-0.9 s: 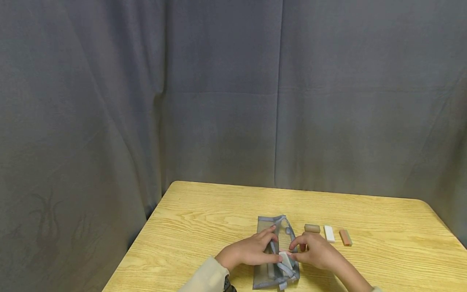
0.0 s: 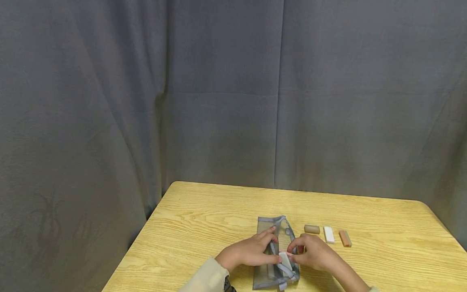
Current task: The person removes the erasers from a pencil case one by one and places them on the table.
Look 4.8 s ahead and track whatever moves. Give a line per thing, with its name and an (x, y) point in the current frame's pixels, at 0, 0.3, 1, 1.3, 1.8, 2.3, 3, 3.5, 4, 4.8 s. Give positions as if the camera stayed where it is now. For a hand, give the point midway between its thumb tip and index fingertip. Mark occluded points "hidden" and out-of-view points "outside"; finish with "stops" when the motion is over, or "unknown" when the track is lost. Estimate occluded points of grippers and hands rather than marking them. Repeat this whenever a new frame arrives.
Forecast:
pink eraser: (288, 253) (288, 253) (287, 252) (287, 251) (287, 250) (288, 250) (296, 243) (306, 240) (317, 237) (336, 232)
right hand: (286, 251) (286, 250) (286, 250) (287, 249) (286, 247) (289, 248) (298, 240) (306, 237) (317, 233) (334, 230)

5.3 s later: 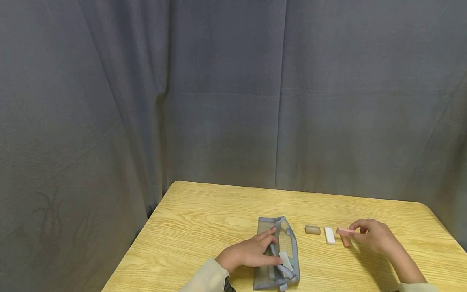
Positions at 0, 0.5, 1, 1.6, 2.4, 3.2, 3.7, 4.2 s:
pink eraser: (346, 232) (354, 232) (360, 233) (362, 234) hidden hidden hidden hidden
right hand: (342, 227) (351, 225) (356, 226) (356, 227) (348, 222) (335, 222) (328, 226) (322, 232)

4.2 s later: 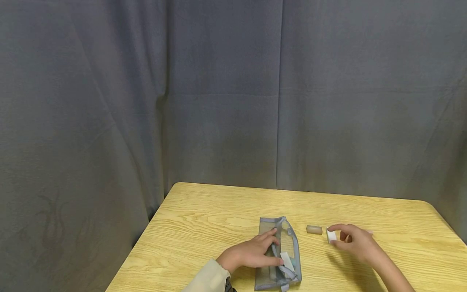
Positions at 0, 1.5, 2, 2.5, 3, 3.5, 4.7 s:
right hand: (324, 231) (308, 238) (302, 239) (296, 241) (292, 243) (288, 245) (281, 250)

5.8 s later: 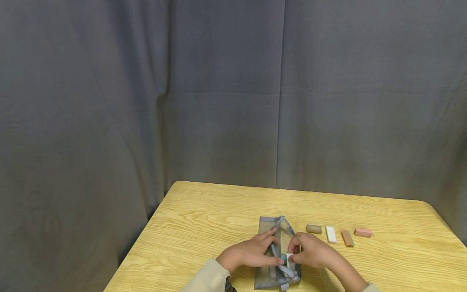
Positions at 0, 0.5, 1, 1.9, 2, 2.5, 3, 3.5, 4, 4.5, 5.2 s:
white eraser: (290, 260) (294, 259) (297, 253) (310, 243) (312, 243) (323, 240) (333, 238) (343, 235) (350, 236) (357, 238) (362, 239)
right hand: (288, 253) (292, 252) (294, 243) (310, 234) (312, 234) (323, 231) (333, 229) (342, 228) (349, 229) (355, 230) (361, 233)

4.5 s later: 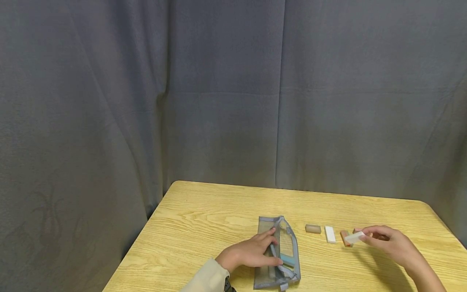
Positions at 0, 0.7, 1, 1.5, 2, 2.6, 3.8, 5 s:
white eraser: (355, 238) (361, 239) (362, 240) (363, 241) (365, 242) stops
right hand: (354, 230) (360, 232) (360, 232) (360, 233) (364, 236) (363, 238) (349, 230) (320, 233)

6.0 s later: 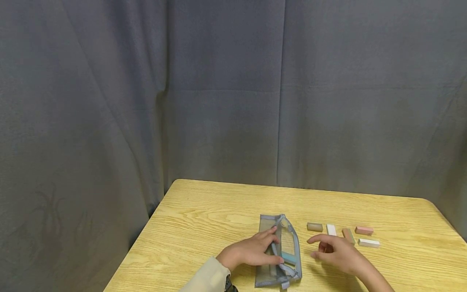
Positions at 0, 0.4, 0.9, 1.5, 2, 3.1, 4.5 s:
blue eraser: (289, 258) (289, 258) (289, 258) (289, 258) (290, 258) (290, 258) (300, 246)
right hand: (305, 242) (300, 244) (295, 247) (292, 251) (291, 253) (291, 257) (302, 240)

